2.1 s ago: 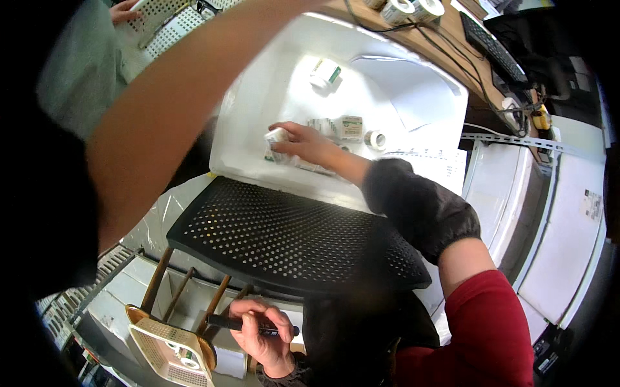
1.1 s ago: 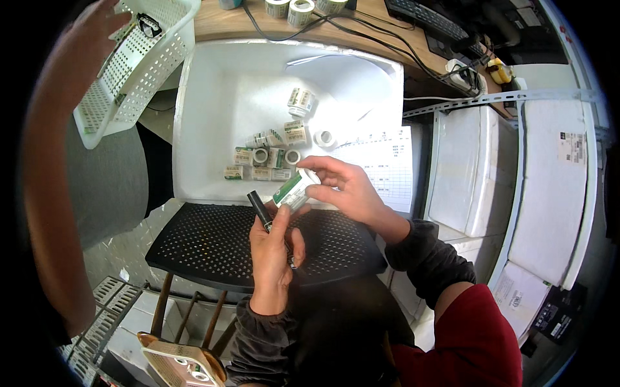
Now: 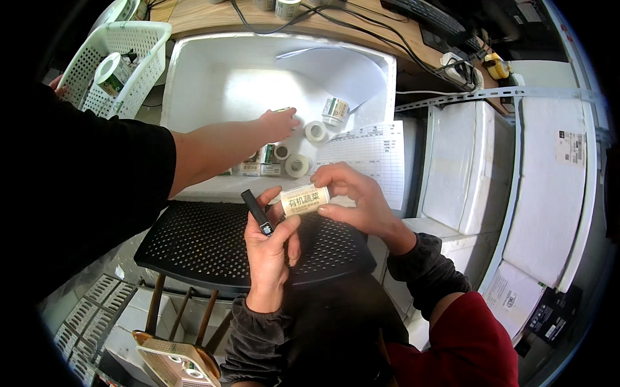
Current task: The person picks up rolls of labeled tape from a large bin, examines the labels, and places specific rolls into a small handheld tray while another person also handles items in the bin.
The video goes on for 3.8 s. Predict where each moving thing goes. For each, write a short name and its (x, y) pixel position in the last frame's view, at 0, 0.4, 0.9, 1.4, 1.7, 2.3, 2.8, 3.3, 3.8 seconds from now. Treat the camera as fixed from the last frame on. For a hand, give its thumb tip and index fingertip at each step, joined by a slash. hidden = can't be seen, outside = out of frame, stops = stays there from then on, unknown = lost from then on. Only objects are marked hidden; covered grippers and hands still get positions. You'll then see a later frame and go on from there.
black marker pen: (261, 217) (262, 219) (267, 220) (264, 224) (250, 241) (236, 251) (237, 245) (235, 247) (237, 258)
roll of green and white labels: (305, 199) (306, 196) (308, 199) (301, 200) (281, 152) (187, 57) (211, 38) (197, 61) (153, 97)
left hand: (293, 218)/(278, 191) (293, 215)/(284, 194) (292, 212)/(288, 200) (286, 214)/(283, 203) (268, 228)/(269, 215) (252, 239)/(255, 229) (252, 233)/(255, 224) (249, 234)/(252, 224) (240, 240)/(246, 226)
right hand: (323, 210)/(318, 184) (325, 215)/(329, 204) (324, 217)/(326, 209) (319, 214)/(322, 205) (296, 165)/(302, 144) (216, 64)/(232, 30) (240, 36)/(252, 23) (219, 50)/(226, 45) (274, 60)/(265, 65)

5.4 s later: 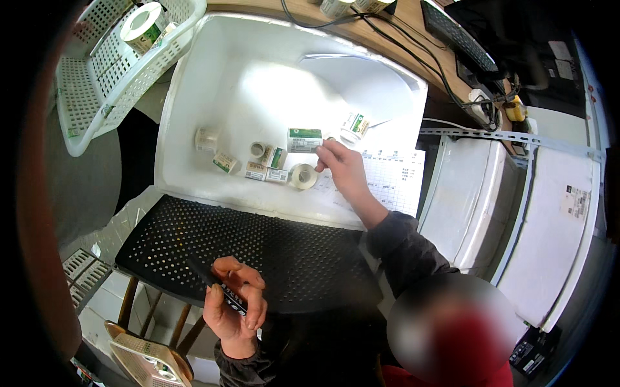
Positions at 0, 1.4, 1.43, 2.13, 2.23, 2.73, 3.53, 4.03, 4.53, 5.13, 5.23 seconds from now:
black marker pen: (219, 287) (265, 244) (266, 245) (271, 255) (271, 256) (267, 256) (264, 248) (243, 270) (238, 266) (228, 273) (229, 273)
roll of green and white labels: (305, 141) (320, 222) (320, 223) (325, 238) (325, 239) (322, 241) (317, 231) (286, 82) (170, 52) hidden hidden
left hand: (208, 284)/(233, 263) (303, 243)/(289, 214) (304, 244)/(290, 215) (312, 258)/(294, 223) (312, 258)/(294, 224) (310, 258)/(290, 227) (305, 249)/(284, 217) (245, 263)/(264, 234) (230, 259)/(256, 232) (219, 272)/(246, 278) (219, 273)/(245, 278)
right hand: (318, 152)/(315, 146) (345, 211)/(337, 231) (345, 214)/(337, 232) (345, 236)/(338, 242) (345, 236)/(337, 242) (344, 233)/(336, 248) (336, 227)/(331, 229) (303, 91)/(294, 100) (186, 62)/(189, 60) (289, 171)/(288, 167) (283, 171)/(282, 167)

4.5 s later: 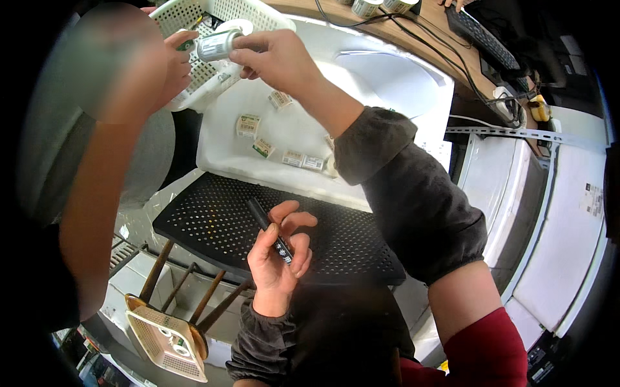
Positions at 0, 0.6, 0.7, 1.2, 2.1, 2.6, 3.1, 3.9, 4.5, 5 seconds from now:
roll of green and white labels: (219, 45) hidden hidden hidden (191, 35) (191, 35) hidden hidden hidden hidden
roll of green and white labels: (313, 164) (313, 164) (308, 162) (313, 154) (360, 173) (355, 179) (318, 133) (200, 76) stops
left hand: (265, 224)/(291, 203) (253, 235)/(277, 243) (254, 236)/(277, 243) (259, 232)/(281, 232) (272, 218)/(290, 224) (274, 217)/(293, 224) (277, 217)/(296, 222) (267, 225)/(288, 227) stops
right hand: (234, 54)/(234, 53) (322, 160)/(321, 156) (316, 161)/(315, 157) (316, 162)/(316, 149) (358, 193)/(363, 159) (356, 199)/(361, 163) (318, 149)/(323, 121) (266, 61)/(264, 41) (342, 142)/(346, 134) (329, 151)/(335, 138)

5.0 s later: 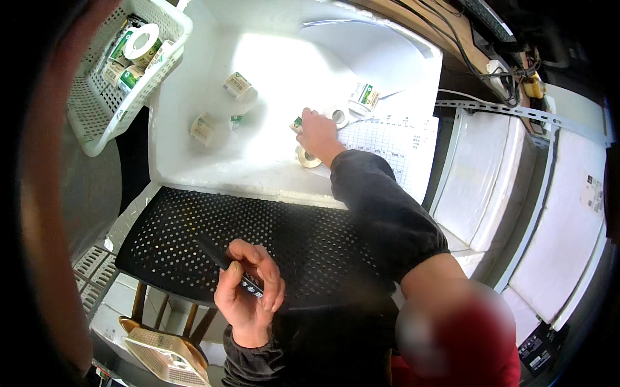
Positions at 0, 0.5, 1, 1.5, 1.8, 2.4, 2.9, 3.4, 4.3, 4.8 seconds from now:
black marker pen: (232, 268) (233, 264) (243, 243) (271, 241) (275, 252) (296, 249) (295, 242) (293, 234) (274, 300) (270, 293)
roll of green and white labels: (300, 125) (289, 128) (308, 246) (329, 280) (361, 273) (367, 270) (365, 264) (358, 253) (331, 148) hidden
left hand: (228, 261)/(252, 259) (233, 254)/(254, 253) (280, 240)/(277, 215) (310, 240)/(303, 226) (292, 245)/(306, 233) (328, 248)/(327, 235) (325, 240)/(326, 236) (320, 231)/(323, 234) (271, 317)/(310, 299) (266, 301)/(305, 288)
right hand: (302, 135)/(308, 120) (291, 135)/(298, 118) (320, 206)/(311, 203) (325, 260)/(320, 251) (345, 265)/(336, 227) (345, 258)/(341, 220) (341, 253)/(341, 218) (337, 248)/(341, 213) (324, 159)/(330, 142) (361, 174)/(363, 164)

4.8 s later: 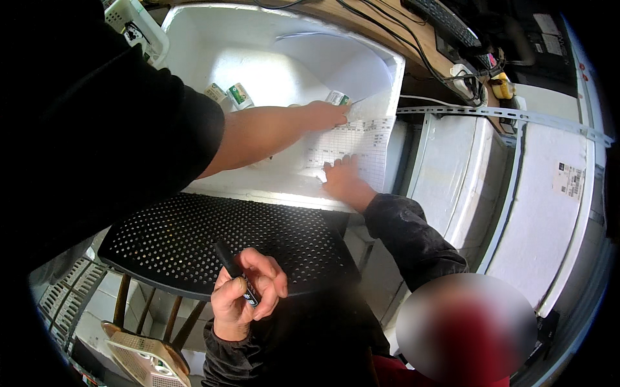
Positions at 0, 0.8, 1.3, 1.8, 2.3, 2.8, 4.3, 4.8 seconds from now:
black marker pen: (237, 274) (232, 274) (233, 268) (232, 259) (231, 258) (229, 256) (224, 250) (227, 251)
roll of green and white labels: hidden hidden hidden hidden hidden (295, 169) (259, 202) (260, 203)
printed paper sheet: (351, 147) (353, 147) (363, 134) (376, 94) (267, 103) stops
left hand: (233, 280)/(269, 270) (238, 277)/(269, 273) (237, 270)/(269, 262) (237, 257)/(262, 250) (236, 254)/(264, 251) (232, 247)/(259, 243) (238, 233)/(241, 210) (238, 233)/(244, 212)
right hand: (329, 178)/(332, 169) (338, 169)/(337, 164) (353, 127)/(352, 102) (376, 60)/(365, 51) (331, 162)/(325, 157) (303, 179)/(297, 161) (270, 221)/(260, 186) (271, 223)/(261, 188)

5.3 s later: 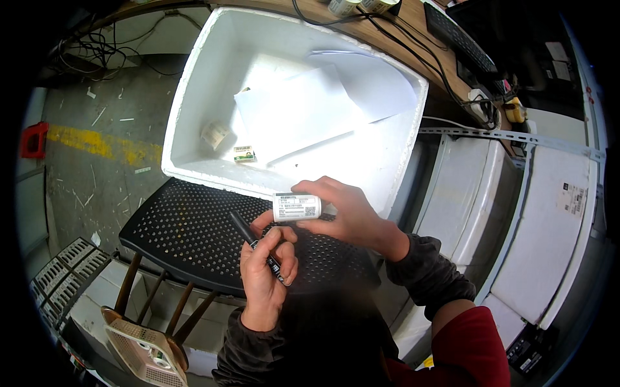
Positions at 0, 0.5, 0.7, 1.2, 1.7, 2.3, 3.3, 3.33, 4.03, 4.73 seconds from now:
black marker pen: (258, 247) (259, 247) (260, 248) (264, 248) (176, 321) (168, 380) (126, 287) (130, 285) (167, 258) (167, 254)
roll of green and white labels: (296, 207) (294, 211) (294, 212) (290, 216) (151, 280) (149, 367) hidden hidden hidden hidden
left hand: (272, 230)/(279, 213) (273, 230)/(280, 216) (273, 230)/(280, 216) (278, 228)/(292, 235) (150, 299)/(171, 296) (151, 374)/(151, 368) (124, 290)/(130, 272) (127, 287)/(134, 270) (160, 252)/(174, 236) (160, 252)/(178, 237)
right hand: (306, 223)/(296, 190) (313, 219)/(293, 196) (312, 218)/(292, 198) (313, 222)/(289, 203) outside outside (176, 221)/(195, 229) (178, 193)/(190, 204) (259, 154)/(252, 145) (260, 157)/(251, 147)

